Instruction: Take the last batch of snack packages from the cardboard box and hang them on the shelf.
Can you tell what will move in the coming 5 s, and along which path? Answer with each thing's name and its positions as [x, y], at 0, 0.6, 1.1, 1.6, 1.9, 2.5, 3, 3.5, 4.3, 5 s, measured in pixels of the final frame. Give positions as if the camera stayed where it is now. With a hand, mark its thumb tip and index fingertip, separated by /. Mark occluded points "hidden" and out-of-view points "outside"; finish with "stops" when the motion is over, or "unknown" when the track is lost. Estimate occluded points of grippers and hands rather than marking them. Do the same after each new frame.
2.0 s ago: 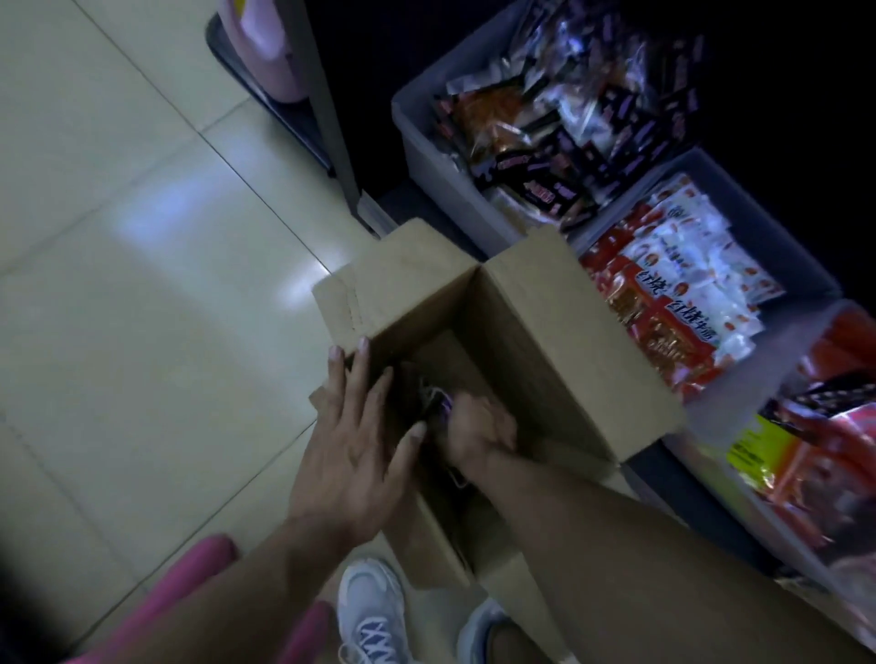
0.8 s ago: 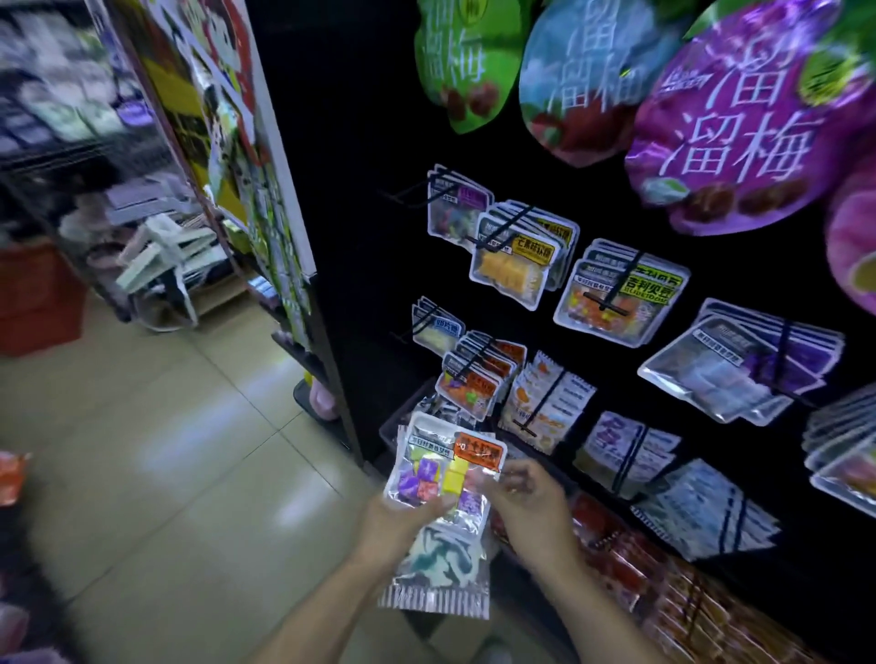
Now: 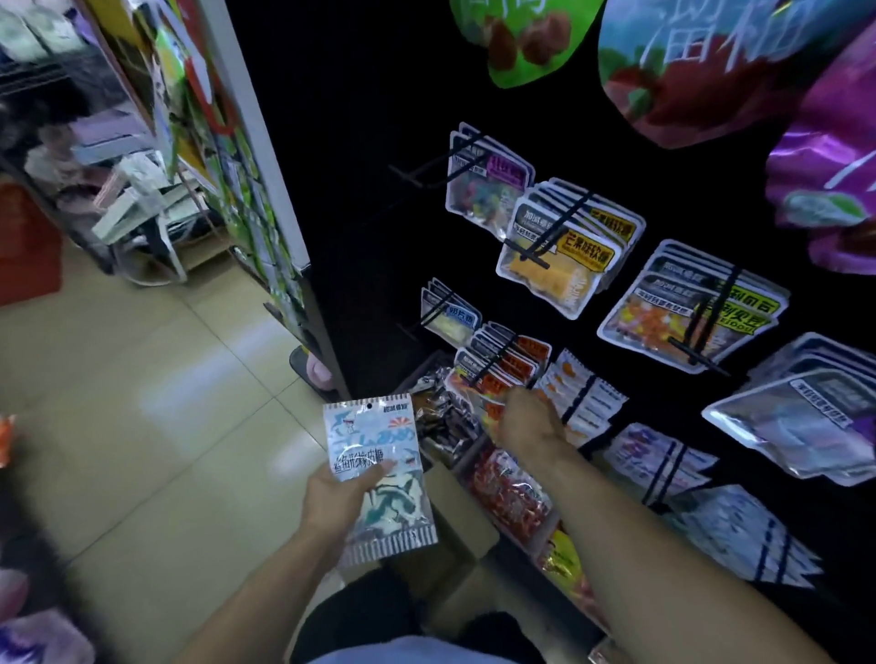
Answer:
colorful block candy pack with orange label: [486, 403] [482, 399] [468, 410] [481, 387] [480, 394] [477, 386] [474, 386] [475, 387] stops
light blue shark gummy bag: [379, 478] [364, 444] [349, 443] [366, 457] [381, 468] [414, 478] [392, 485] [371, 479] [374, 467] [492, 524]
left hand: [392, 466]/[378, 468] [380, 439]/[371, 434] [366, 440]/[359, 436] [380, 452]/[369, 449] [393, 463]/[380, 461] [424, 472]/[403, 470] [403, 479]/[385, 471] [385, 474]/[372, 462] [387, 463]/[377, 459] [513, 495]/[493, 495]
right hand: [512, 417]/[503, 410] [505, 396]/[500, 395] [490, 400]/[486, 385] [513, 401]/[502, 396] [515, 402]/[510, 391] [511, 395]/[501, 386] [501, 395]/[494, 383] [503, 394]/[498, 386] [506, 384]/[498, 392] [539, 486]/[555, 491]

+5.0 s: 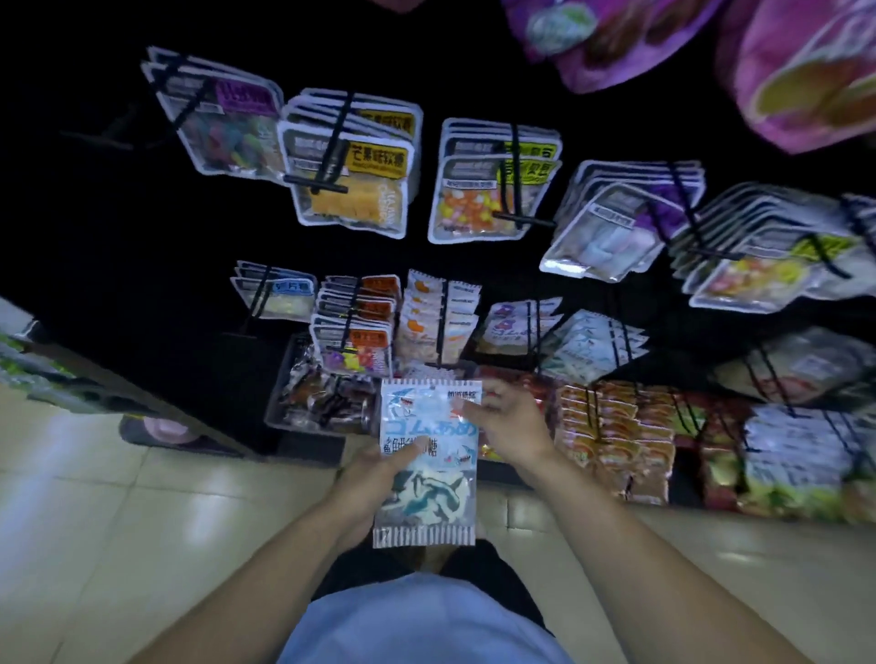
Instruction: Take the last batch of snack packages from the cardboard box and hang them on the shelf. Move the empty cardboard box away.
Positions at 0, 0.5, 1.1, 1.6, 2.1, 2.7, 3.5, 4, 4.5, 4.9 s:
open cardboard box: [386, 506] [386, 506] [386, 506] [386, 506] [386, 506] [386, 506] [386, 506] [373, 523] [366, 530] [297, 587]
light blue shark gummy bag: [428, 463] [543, 480] [630, 456] [648, 431] [628, 419] [616, 369] [603, 392] hidden hidden hidden
left hand: [432, 427]/[416, 436] [536, 475]/[520, 450] [623, 439]/[586, 440] [613, 414]/[597, 432] [600, 403]/[571, 424] [589, 368]/[580, 375] [445, 542]/[442, 543] [384, 549]/[351, 555] [380, 566]/[336, 573] [287, 638]/[235, 652]
right hand: [450, 404]/[464, 399] [577, 442]/[582, 449] [649, 415]/[650, 410] [655, 387]/[673, 388] [637, 375]/[658, 388] [663, 353]/[635, 339] [485, 490]/[466, 482] [391, 493]/[366, 472] [388, 489]/[357, 476] [312, 531]/[282, 512]

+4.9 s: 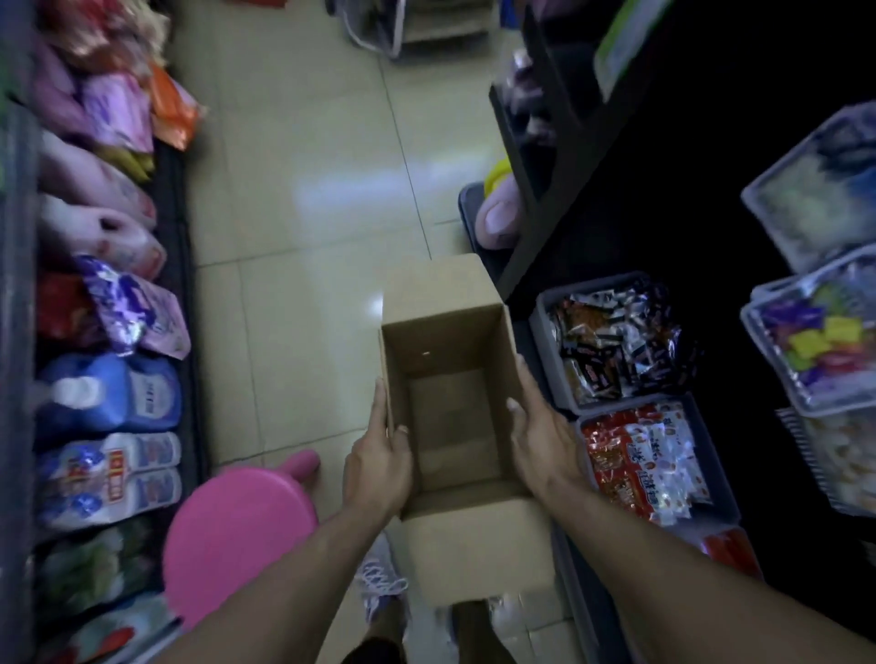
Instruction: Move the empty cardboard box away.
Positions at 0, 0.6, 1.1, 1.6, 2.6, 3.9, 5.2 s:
open cardboard box: [452, 411] [332, 142] outside outside outside outside outside
left hand: [401, 424]/[376, 376] [230, 146]/[201, 79] outside outside outside outside outside
right hand: [514, 399]/[523, 352] [429, 125]/[457, 83] outside outside outside outside outside

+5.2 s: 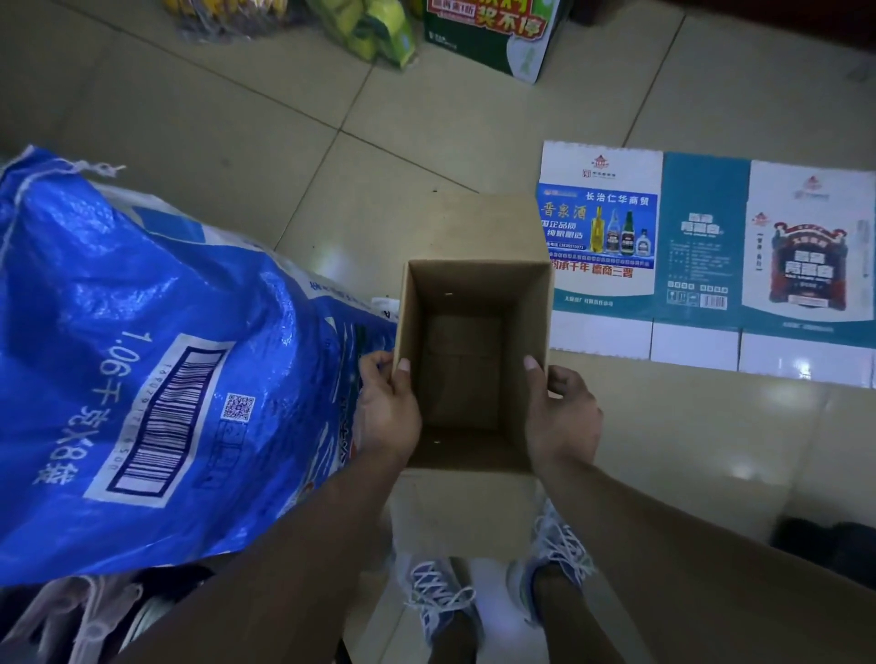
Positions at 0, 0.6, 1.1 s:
left hand: [398, 357]/[391, 352] [391, 365]/[383, 358] [384, 387]/[366, 373]
right hand: [539, 357]/[546, 370] [533, 371]/[542, 372] [544, 384]/[552, 389]

